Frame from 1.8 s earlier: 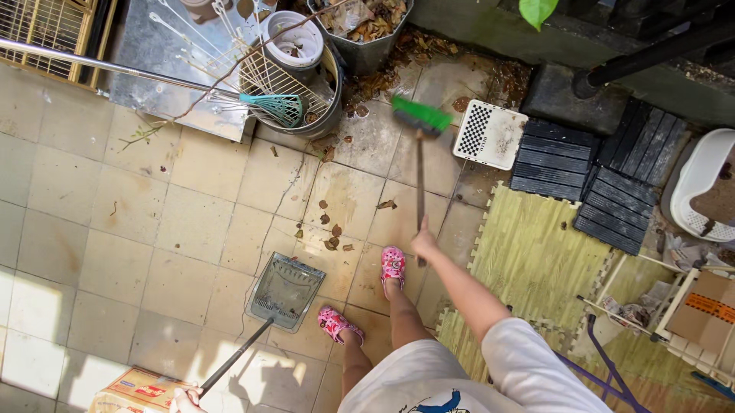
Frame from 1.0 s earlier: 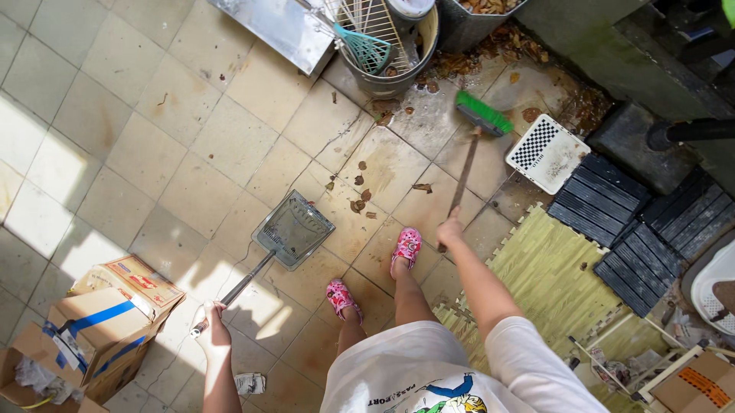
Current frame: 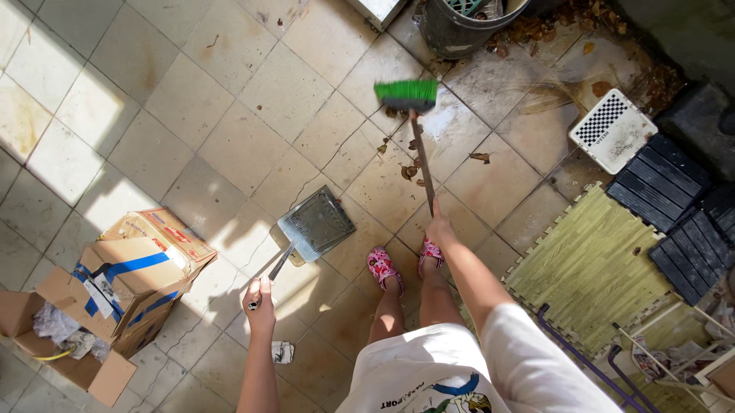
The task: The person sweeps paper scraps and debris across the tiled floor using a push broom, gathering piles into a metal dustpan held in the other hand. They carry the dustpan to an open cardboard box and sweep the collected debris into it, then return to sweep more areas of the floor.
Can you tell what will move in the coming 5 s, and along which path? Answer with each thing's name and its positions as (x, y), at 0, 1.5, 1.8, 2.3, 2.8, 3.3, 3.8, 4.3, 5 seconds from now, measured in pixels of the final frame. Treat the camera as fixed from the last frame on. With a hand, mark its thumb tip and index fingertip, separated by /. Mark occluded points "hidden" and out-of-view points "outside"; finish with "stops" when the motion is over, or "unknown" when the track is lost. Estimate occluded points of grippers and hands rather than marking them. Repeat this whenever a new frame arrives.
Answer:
green-bristled broom with wooden handle: (421, 155) (506, 204) (456, 214) (364, 240) (470, 171) (369, 235) (422, 210) (414, 205) (436, 195)
long-handled metal dustpan: (314, 227) (328, 196) (327, 198) (313, 197) (313, 207) (312, 217) (309, 219) (310, 223) (305, 227)
small pile of dry brown leaves: (409, 168) (409, 168) (409, 168) (334, 191) (332, 198) (333, 206) (334, 207) (333, 208) (330, 213)
left hand: (264, 275)/(271, 283) (295, 194)/(289, 215) (311, 182)/(301, 202) (284, 187)/(277, 208) (266, 222)/(272, 238) (268, 236)/(275, 251) (270, 241)/(278, 255) (274, 241)/(281, 254) (278, 254)/(282, 257)
right hand: (429, 220)/(435, 184) (503, 279)/(518, 254) (430, 270)/(449, 242) (391, 300)/(395, 270) (479, 233)/(483, 210) (377, 294)/(386, 260) (469, 285)/(469, 254) (413, 265)/(421, 229) (487, 264)/(483, 232)

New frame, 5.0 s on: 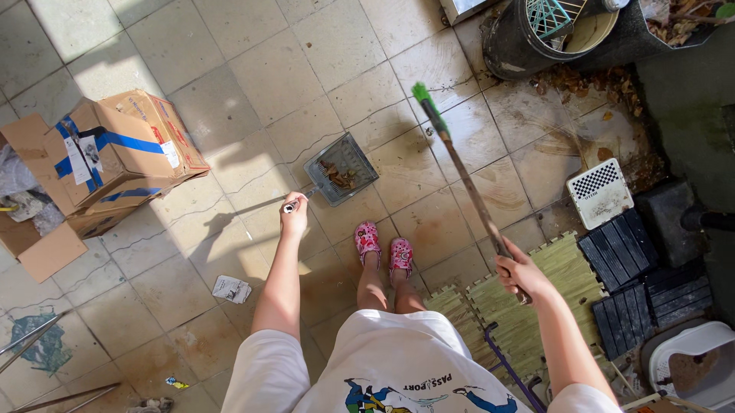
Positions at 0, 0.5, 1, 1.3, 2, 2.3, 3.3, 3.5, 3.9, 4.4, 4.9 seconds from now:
green-bristled broom with wooden handle: (469, 186) (434, 187) (415, 211) (434, 173) (196, 158) (93, 130) (46, 140) (41, 151) outside outside outside
long-handled metal dustpan: (340, 170) (340, 177) (326, 192) (274, 235) outside outside outside outside outside outside outside
small pile of dry brown leaves: (339, 177) (338, 183) (324, 200) (269, 251) outside outside hidden hidden hidden hidden hidden
left hand: (305, 186)/(308, 190) (310, 202)/(311, 206) (280, 210)/(286, 214) (183, 291)/(199, 295) outside outside outside (0, 259)/(12, 263) outside/(1, 268) outside outside
right hand: (494, 259)/(496, 233) (418, 253)/(434, 219) (471, 271)/(464, 244) (499, 251)/(489, 217) (288, 211)/(279, 181) (186, 178)/(188, 151) (117, 195)/(129, 163) (108, 208)/(121, 173) (66, 222)/(69, 182) (49, 217)/(54, 177) (45, 198)/(53, 162)

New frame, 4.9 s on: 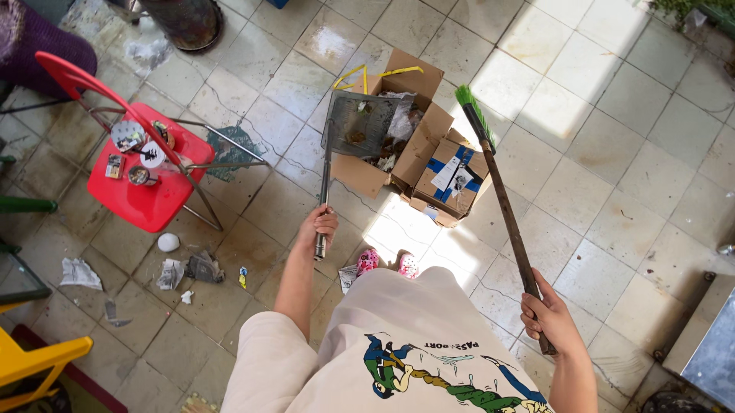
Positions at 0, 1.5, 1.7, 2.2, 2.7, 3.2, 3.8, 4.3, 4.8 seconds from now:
green-bristled broom with wooden handle: (506, 209) (251, 279) (222, 297) (117, 305) (13, 316) outside (114, 313) (49, 328) (133, 322)
long-handled metal dustpan: (357, 127) (157, 394) outside outside outside (13, 412) (47, 410) outside (35, 396)
large crumpled newspaper scrap: (79, 273) (79, 273) (79, 273) (79, 273) (79, 273) (57, 281) (47, 308) (43, 313) (31, 314)
left hand: (327, 200)/(328, 207) outside outside outside outside outside outside outside outside
right hand: (523, 297)/(528, 269) (305, 295)/(302, 287) (269, 308)/(268, 300) (155, 315)/(157, 302) (38, 326)/(40, 311) outside (147, 337)/(138, 321) (92, 334)/(77, 326) (154, 349)/(156, 330)

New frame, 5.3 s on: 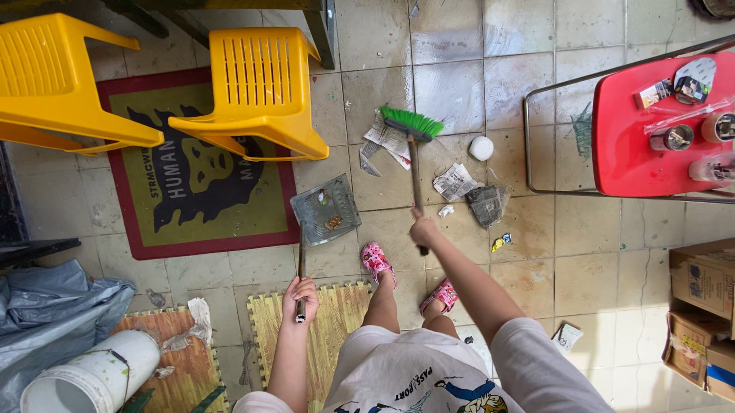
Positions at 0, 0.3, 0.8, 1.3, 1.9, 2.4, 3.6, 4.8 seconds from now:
green-bristled broom with wooden handle: (415, 174) (387, 232) (449, 154) (409, 187) (412, 232) (420, 168) (420, 179) (389, 210)
long-handled metal dustpan: (324, 213) (314, 237) (333, 209) (342, 204) (335, 215) (337, 197) (348, 181) (343, 195)
large crumpled newspaper scrap: (390, 140) (375, 143) (375, 143) (376, 151) (323, 212) (325, 197) (338, 177) (334, 192)
grey translucent plastic scrap: (369, 158) (369, 158) (369, 158) (369, 158) (369, 158) (369, 158) (368, 153) (353, 173)
left hand: (298, 270)/(298, 276) (291, 288)/(289, 297) (314, 235)/(314, 245) (311, 220)/(310, 229) (304, 240)/(309, 243) (317, 220)/(326, 222) (337, 183)/(331, 188) (316, 204)/(313, 211)
right hand: (414, 224)/(413, 201) (400, 276)/(391, 259) (464, 212)/(466, 213) (419, 243)/(428, 210) (441, 295)/(442, 274) (435, 228)/(436, 199) (438, 237)/(438, 210) (387, 246)/(398, 220)

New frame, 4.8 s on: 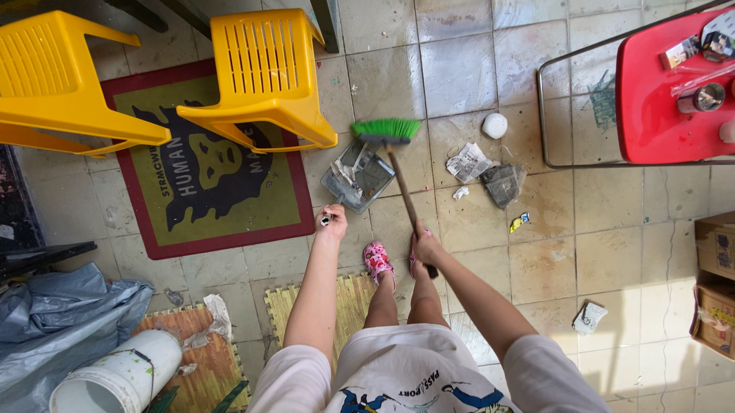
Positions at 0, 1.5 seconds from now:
green-bristled broom with wooden handle: (404, 190) (414, 228)
long-handled metal dustpan: (357, 177) (340, 194)
large crumpled newspaper scrap: (347, 176) (330, 194)
left hand: (330, 187)/(327, 195) (321, 211)/(315, 216)
right hand: (405, 227)/(414, 200) (461, 274)/(448, 261)

